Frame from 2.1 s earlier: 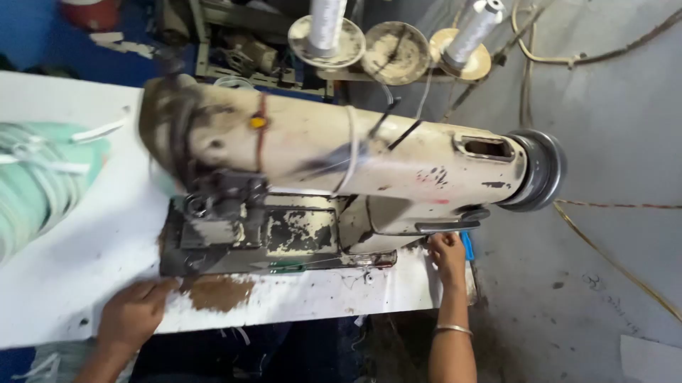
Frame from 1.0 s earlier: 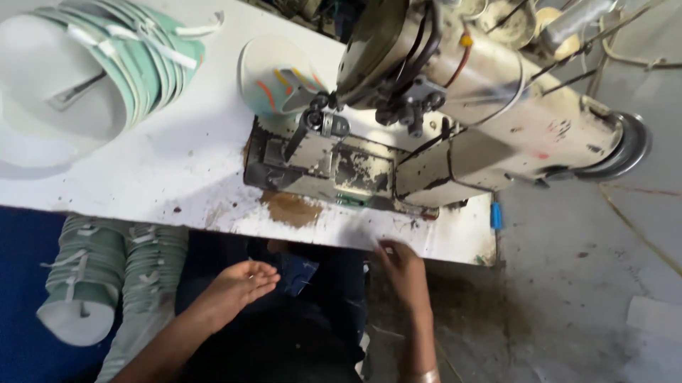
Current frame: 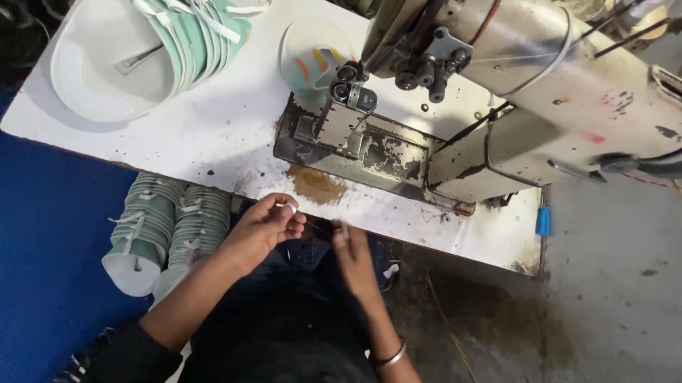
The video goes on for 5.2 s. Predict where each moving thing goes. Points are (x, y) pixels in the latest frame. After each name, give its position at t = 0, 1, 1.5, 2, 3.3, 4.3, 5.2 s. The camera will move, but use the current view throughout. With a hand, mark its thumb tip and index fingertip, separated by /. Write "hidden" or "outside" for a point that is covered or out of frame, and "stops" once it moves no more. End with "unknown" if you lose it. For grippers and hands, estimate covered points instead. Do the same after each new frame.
green thread snips: (344, 230) (377, 174) (385, 168) (384, 175) (384, 175) (384, 175) (394, 173)
small bobbin of white thread: (291, 209) (345, 86) (341, 84) (341, 84) hidden hidden hidden
left hand: (287, 210)/(294, 207) (342, 82)/(337, 85) (340, 68)/(336, 67) (348, 76)/(354, 54) (315, 86)/(315, 65) (330, 94)/(327, 75) (308, 110)/(306, 94)
right hand: (340, 235)/(333, 227) (370, 169)/(381, 165) (380, 172)/(397, 164) outside (518, 147)/(533, 143) (405, 119)/(404, 127) (391, 178)/(401, 173)

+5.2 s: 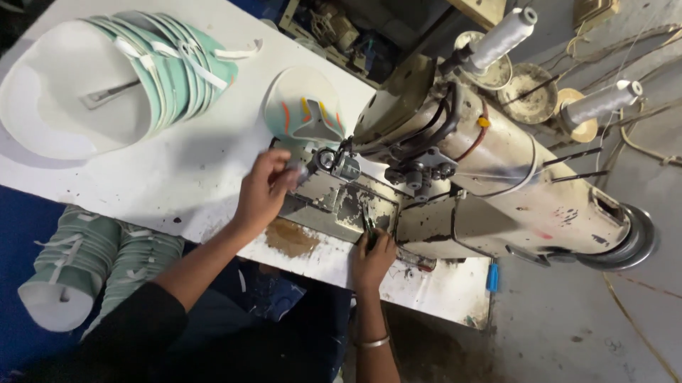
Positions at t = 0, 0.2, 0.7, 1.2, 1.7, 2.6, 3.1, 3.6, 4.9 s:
mint and white shoe upper: (304, 109) (304, 109) (304, 109) (304, 112) (313, 123) (337, 161) (334, 162) (339, 168) (335, 142)
left hand: (295, 175)/(294, 159) (313, 151)/(313, 138) (314, 158)/(322, 145) (303, 148)/(317, 137) (297, 107)/(298, 83) (338, 185)/(339, 153) (317, 183)/(330, 173) (313, 192)/(335, 179) (247, 153)/(238, 140)
right hand: (366, 233)/(376, 229) (367, 232)/(375, 229) (367, 233)/(374, 232) (369, 231)/(378, 230) (370, 233)/(379, 233) (367, 168)/(368, 178) (349, 176)/(356, 172) (355, 186)/(364, 180) (373, 215)/(383, 212)

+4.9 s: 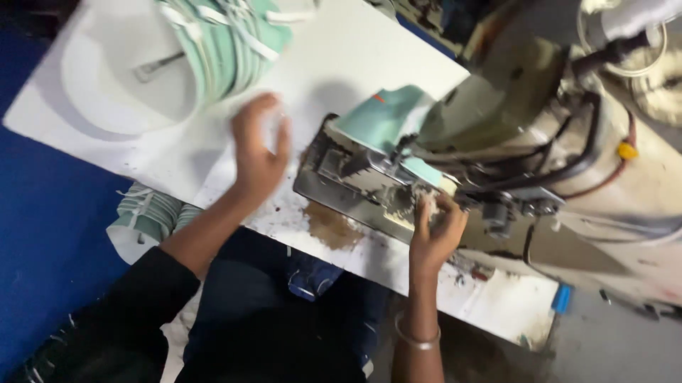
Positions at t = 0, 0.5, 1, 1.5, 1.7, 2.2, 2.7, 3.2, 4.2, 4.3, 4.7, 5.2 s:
green thread snips: hidden (414, 223) (416, 225) (416, 225) (416, 225) (416, 225) (416, 225) (426, 220) (441, 213) hidden hidden hidden
mint and white shoe upper: (389, 128) (389, 128) (389, 128) (389, 128) (389, 128) (389, 128) (389, 128) (389, 128) (412, 75) (417, 67) (422, 64) hidden
mint and white shoe upper: (133, 66) (108, 62) (272, 186) (267, 178) (264, 175) (264, 178) (337, 276) (376, 171) (365, 153) stops
left hand: (282, 121)/(272, 105) (168, 27)/(168, 24) (295, 241)/(298, 221) (291, 212)/(288, 196) (286, 209)/(290, 202) (296, 224)/(292, 216) (328, 299)/(318, 261) (373, 190)/(375, 149) (406, 102)/(392, 66) (412, 90)/(401, 60) (417, 71)/(416, 51) (380, 152)/(377, 128)
right hand: (424, 201)/(437, 199) (408, 233)/(420, 229) (332, 236)/(332, 233) (333, 270)/(329, 276) (326, 280)/(325, 278) (342, 290)/(345, 281) (351, 282)/(368, 259) (400, 165)/(424, 159) (434, 211)/(439, 206) (451, 198)/(451, 195) (438, 151)/(447, 132) (437, 190)/(433, 185)

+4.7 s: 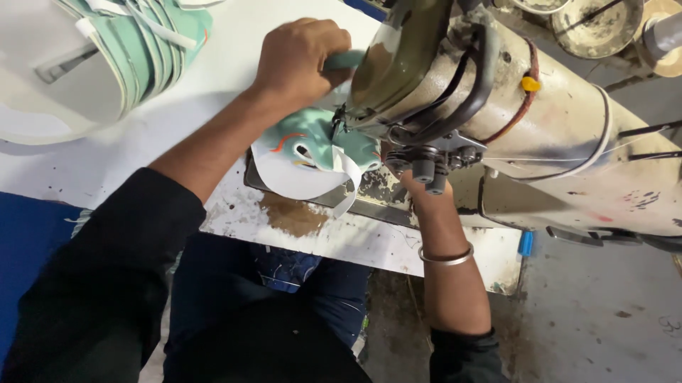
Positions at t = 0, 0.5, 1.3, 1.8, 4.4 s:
mint and white shoe upper: (314, 150) (313, 152) (308, 150) (311, 151) (324, 160)
left hand: (345, 66)/(338, 47) (317, 157)/(310, 133) (314, 180)/(322, 153) (323, 193)/(323, 159) (324, 142)/(317, 126)
right hand: (389, 140)/(393, 120) (388, 182)/(387, 176) (320, 261)/(329, 258) (299, 267)/(297, 264) (597, 262)/(631, 257)

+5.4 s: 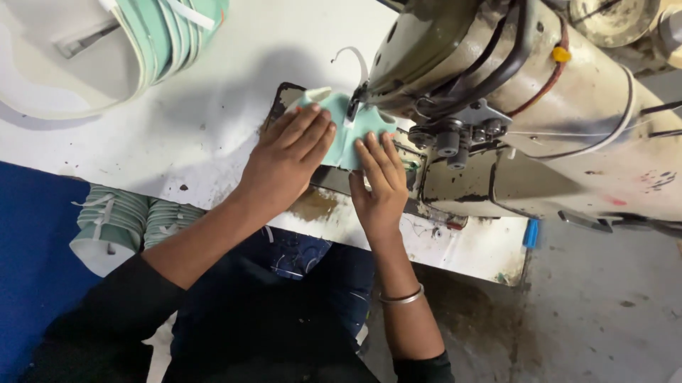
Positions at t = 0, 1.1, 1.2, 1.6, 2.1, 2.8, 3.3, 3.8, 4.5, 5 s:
mint and white shoe upper: (341, 130) (350, 140) (330, 133) (341, 162) (342, 163) (343, 164) (343, 162) (346, 166) (344, 154) (340, 146)
left hand: (311, 149)/(329, 126) (355, 98)/(345, 102) (358, 73)/(350, 49) (338, 158)/(334, 129) (334, 152)/(329, 122) (338, 143)/(330, 126) (342, 146)/(337, 127) (346, 146)/(345, 130) (348, 139)/(341, 117) (326, 172)/(330, 137)
right hand: (357, 169)/(359, 141) (655, 218)/(649, 212) unknown

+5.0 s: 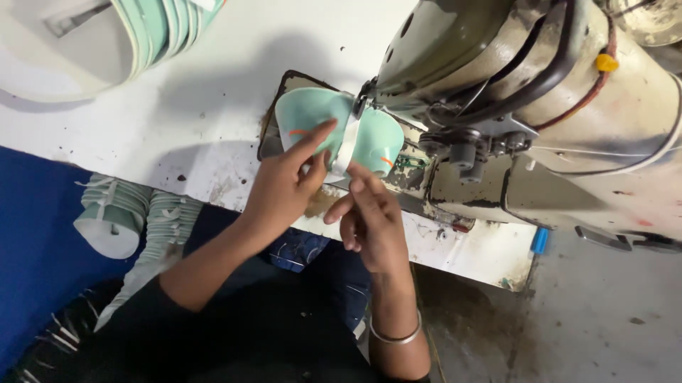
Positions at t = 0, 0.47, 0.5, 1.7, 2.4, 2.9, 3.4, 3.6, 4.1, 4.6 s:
mint and white shoe upper: (341, 132) (338, 130) (337, 130) (336, 128) (344, 124) (350, 120) (348, 119) (347, 119) (333, 122) (349, 105)
left hand: (326, 159)/(330, 121) (321, 145)/(335, 115) (323, 144)/(335, 115) (353, 132)/(347, 94) (359, 89)/(345, 78) (348, 100)/(334, 104) (348, 95)/(334, 100) (344, 96)/(331, 103) (336, 176)/(332, 167) (321, 128)/(336, 104)
right hand: (358, 183)/(346, 166) (317, 198)/(343, 164) (315, 197)/(342, 164) (383, 134)/(386, 126) (605, 220)/(640, 224) (350, 150)/(384, 110) (357, 144)/(384, 109) (361, 149)/(388, 114) (408, 153)/(412, 143) (368, 155)/(375, 129)

